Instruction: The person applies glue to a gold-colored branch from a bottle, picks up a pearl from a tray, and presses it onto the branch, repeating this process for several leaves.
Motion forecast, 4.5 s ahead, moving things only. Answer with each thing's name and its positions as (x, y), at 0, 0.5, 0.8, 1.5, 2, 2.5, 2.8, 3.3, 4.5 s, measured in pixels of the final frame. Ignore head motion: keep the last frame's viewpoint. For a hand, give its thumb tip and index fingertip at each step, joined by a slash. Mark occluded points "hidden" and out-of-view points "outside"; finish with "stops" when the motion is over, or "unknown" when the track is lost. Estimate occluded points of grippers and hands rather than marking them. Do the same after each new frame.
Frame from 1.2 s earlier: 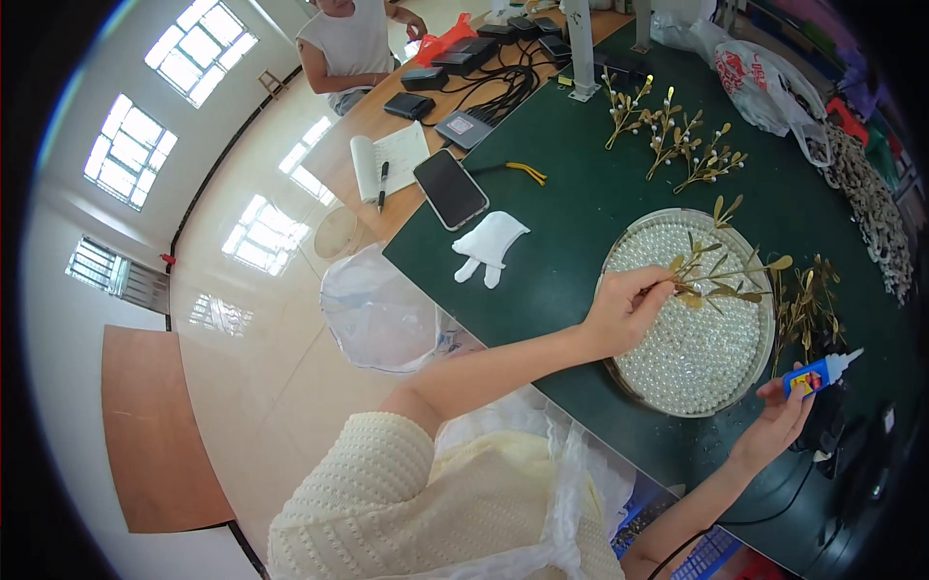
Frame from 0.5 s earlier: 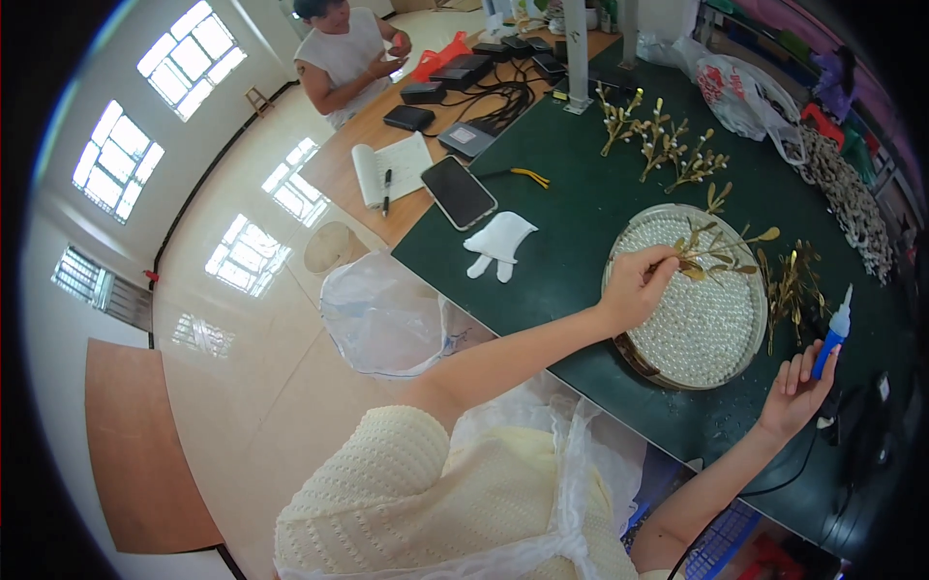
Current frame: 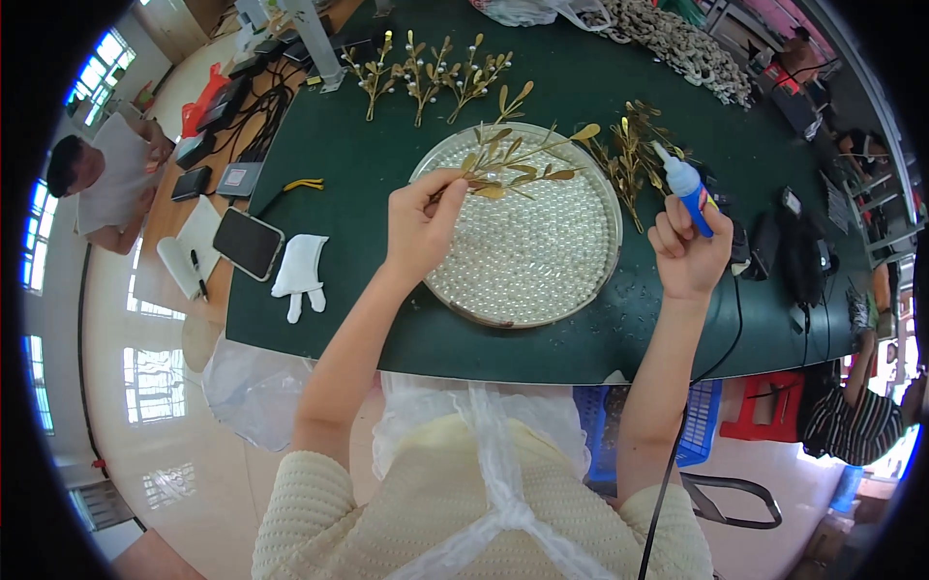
gold leafy branch: (511, 159) (514, 170) (504, 171) (525, 196) (529, 200) stops
blue glue bottle: (690, 191) (669, 211) (659, 213) (635, 253) (617, 249) (619, 248) (619, 251) stops
left hand: (461, 184)/(467, 180) (465, 195)/(469, 193) (462, 199)/(465, 193) (475, 217)/(480, 216) (480, 222)/(485, 219) (482, 223)/(487, 220) stops
right hand: (715, 208)/(692, 219) (690, 189)/(673, 223) (684, 196)/(665, 222) (650, 258)/(641, 263) (611, 252)/(623, 254) (609, 248)/(624, 256) (610, 249)/(624, 256) (610, 251)/(625, 257) (617, 255)/(625, 262)

